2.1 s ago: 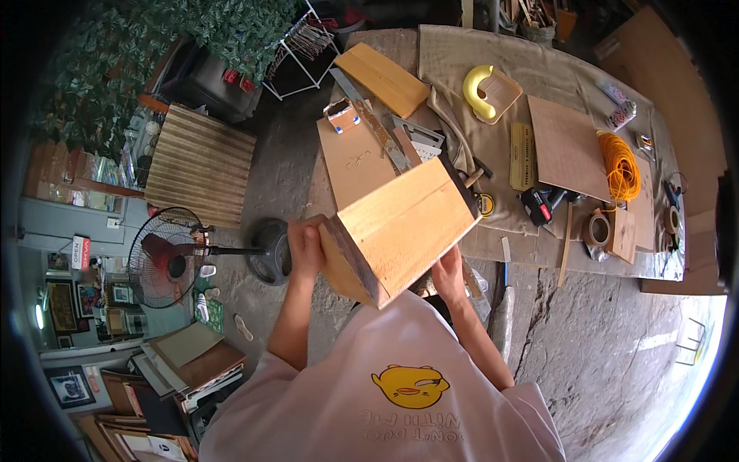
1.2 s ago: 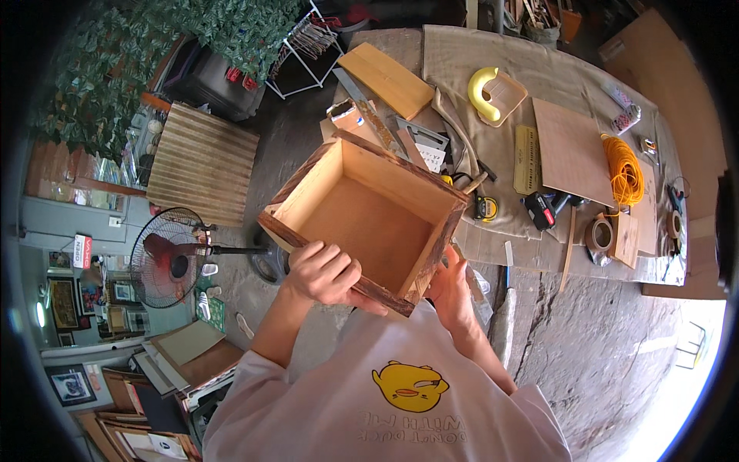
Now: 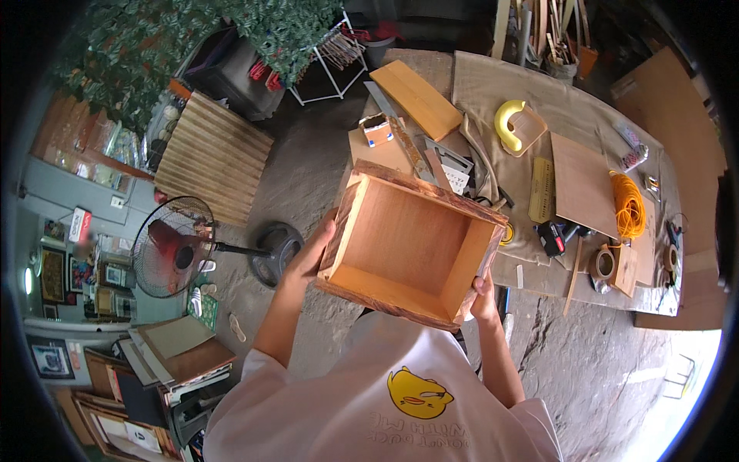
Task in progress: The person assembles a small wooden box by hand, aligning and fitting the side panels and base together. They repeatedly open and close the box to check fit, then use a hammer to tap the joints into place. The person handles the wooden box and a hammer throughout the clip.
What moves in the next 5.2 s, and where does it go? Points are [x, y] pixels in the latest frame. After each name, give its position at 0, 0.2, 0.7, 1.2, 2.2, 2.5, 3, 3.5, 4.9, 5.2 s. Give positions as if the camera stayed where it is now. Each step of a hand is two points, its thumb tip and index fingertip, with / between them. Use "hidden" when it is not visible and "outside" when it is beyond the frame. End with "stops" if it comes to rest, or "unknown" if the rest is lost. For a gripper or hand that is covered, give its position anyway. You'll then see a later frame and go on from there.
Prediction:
open wooden box: [410, 243] [418, 242] [406, 243] [390, 239] [379, 219] [378, 220] [378, 220] [372, 222] [367, 219] [366, 220]
left hand: [329, 219]/[347, 210] [333, 229]/[351, 207] [323, 235]/[326, 211] [341, 243]/[315, 204] [372, 259]/[356, 197] [371, 259]/[353, 197] [372, 256]/[356, 199] [300, 217]/[306, 212] [313, 230]/[326, 221] [311, 231]/[325, 221]
right hand: [476, 280]/[477, 246] [490, 263]/[470, 251] [491, 248]/[464, 233] [461, 239]/[438, 230] [422, 223]/[413, 244] [403, 220]/[411, 234] [438, 230]/[436, 236] [475, 254]/[477, 267] [452, 435]/[497, 415] [439, 433]/[485, 408]

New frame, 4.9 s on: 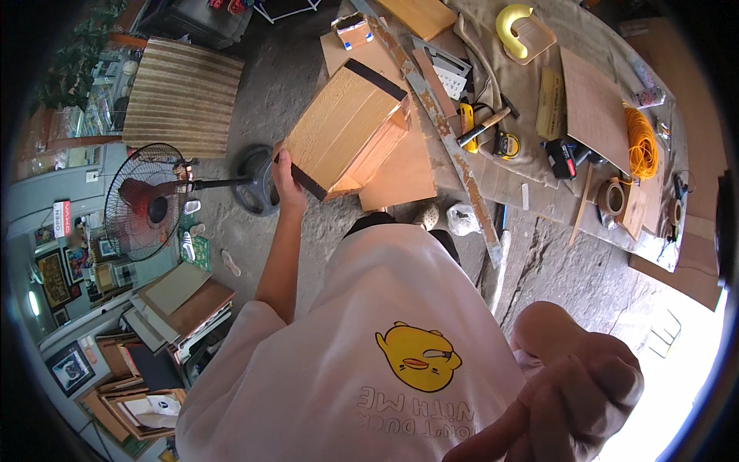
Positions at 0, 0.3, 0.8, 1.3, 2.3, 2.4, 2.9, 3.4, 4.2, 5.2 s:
open wooden box: [344, 131] [343, 131] [347, 131] [350, 134] [343, 128] [346, 128] [344, 128] [343, 129] [339, 127] [320, 116]
left hand: [280, 152]/[296, 139] [277, 153]/[295, 139] [282, 157]/[299, 143] [289, 157]/[303, 141] [367, 144]/[365, 92] [365, 142]/[364, 91] [366, 142]/[365, 92] [360, 135]/[366, 93] [366, 151]/[359, 86] [288, 98]/[297, 60]
right hand: [460, 448]/[522, 439] [444, 457]/[509, 432] [408, 215]/[413, 208] [406, 212]/[415, 182] [391, 193]/[415, 182] [389, 191]/[414, 181] [386, 192]/[417, 181] [388, 191]/[418, 184] [386, 191]/[412, 188] [388, 194]/[420, 183]

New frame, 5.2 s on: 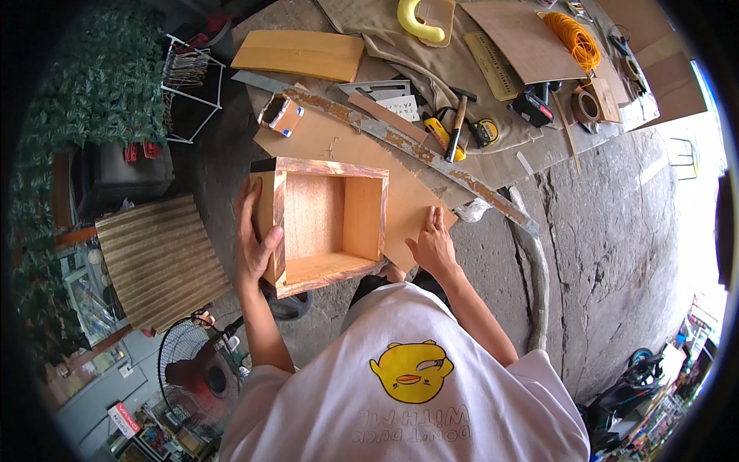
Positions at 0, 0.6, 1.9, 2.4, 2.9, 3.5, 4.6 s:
open wooden box: [321, 225] [321, 216] [325, 212] [348, 210] [368, 211] [371, 206] [448, 194]
left hand: [280, 229]/[257, 183] [276, 220]/[257, 182] [287, 226]/[254, 189] [315, 279]/[292, 240] [327, 265]/[287, 218] [328, 253]/[358, 250] [418, 248]/[435, 239]
right hand: [411, 241]/[431, 212] [416, 240]/[431, 213] [373, 211]/[372, 214] [415, 208]/[414, 183] [427, 215]/[426, 194] [445, 148]/[438, 137] [522, 135]/[506, 131]

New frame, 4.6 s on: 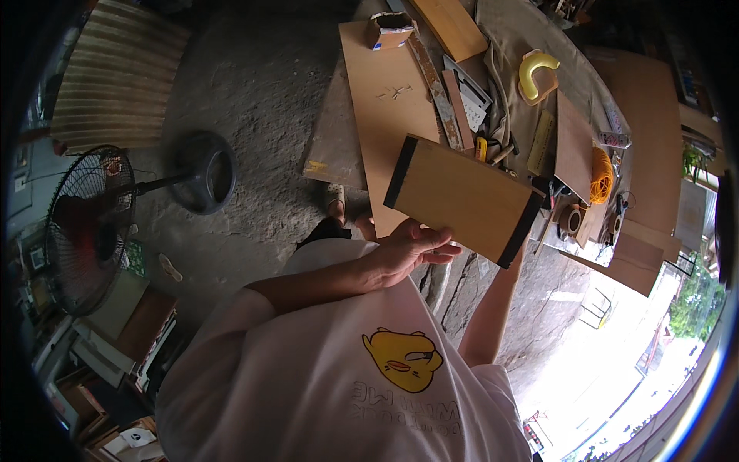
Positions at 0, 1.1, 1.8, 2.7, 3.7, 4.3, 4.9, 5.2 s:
open wooden box: [464, 201] [440, 210] [402, 182] [385, 167] [405, 167] [406, 167] [408, 168] [394, 167]
left hand: [448, 228]/[456, 230] [406, 233]/[420, 226] [355, 138]/[362, 133] [281, 122]/[303, 120] unknown
right hand: [533, 203]/[520, 191] [527, 215]/[494, 205] [423, 238]/[435, 221] [449, 218]/[447, 202] [411, 244]/[432, 216] [419, 249]/[439, 218] [418, 245]/[440, 216] [394, 247]/[425, 216]

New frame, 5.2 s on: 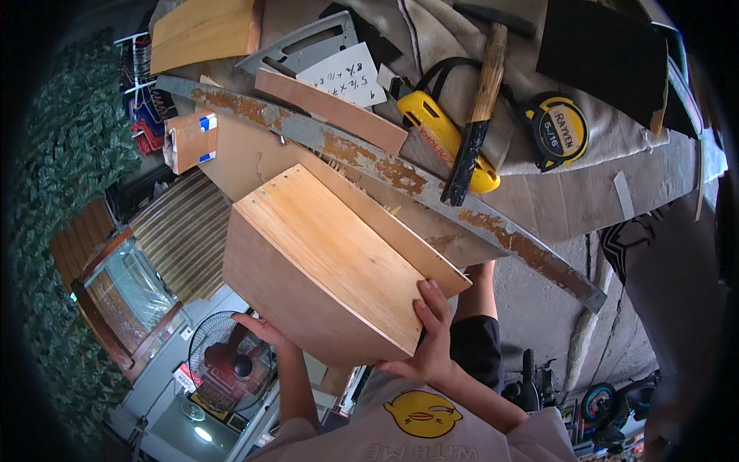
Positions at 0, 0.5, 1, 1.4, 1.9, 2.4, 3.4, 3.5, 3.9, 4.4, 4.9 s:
open wooden box: [333, 263] [333, 259] [332, 263] [336, 248] [339, 279] [318, 321] [334, 305] [337, 303] [323, 318] [331, 315] [320, 303]
right hand: [375, 365]/[418, 301] [371, 359]/[416, 298] [401, 337]/[427, 284] [390, 286]/[398, 244] [415, 283]/[424, 240] [337, 382]/[345, 314] [368, 365]/[376, 302] [369, 366]/[379, 300] [346, 383]/[358, 326] [372, 383]/[388, 318] [356, 367]/[393, 279]

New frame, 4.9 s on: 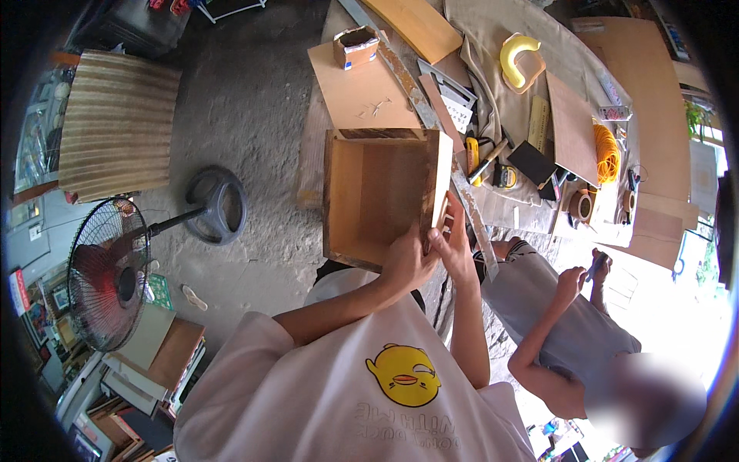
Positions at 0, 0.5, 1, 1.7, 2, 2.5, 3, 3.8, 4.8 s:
open wooden box: [385, 199] [398, 202] [391, 201] [386, 201] [386, 200] [390, 201] [397, 201] [399, 202] [392, 208]
hammer with wooden handle and black grip: [488, 159] [488, 159] [488, 159] [488, 159] [493, 154] [527, 187] [401, 198] [395, 194] [392, 203]
left hand: [444, 243]/[431, 221] [374, 200]/[354, 170] [359, 193]/[342, 172] [355, 194]/[336, 172] [356, 193]/[339, 172] [359, 207]/[339, 173] [349, 232]/[340, 187] [356, 237]/[343, 190] [346, 240]/[332, 194]
right hand: [429, 232]/[450, 195] [433, 223]/[440, 199] [426, 210]/[436, 199] [459, 198]/[469, 187] [477, 176]/[476, 157] [545, 196]/[549, 193] [413, 209]/[421, 203] [404, 201]/[413, 193] [396, 197]/[396, 200]

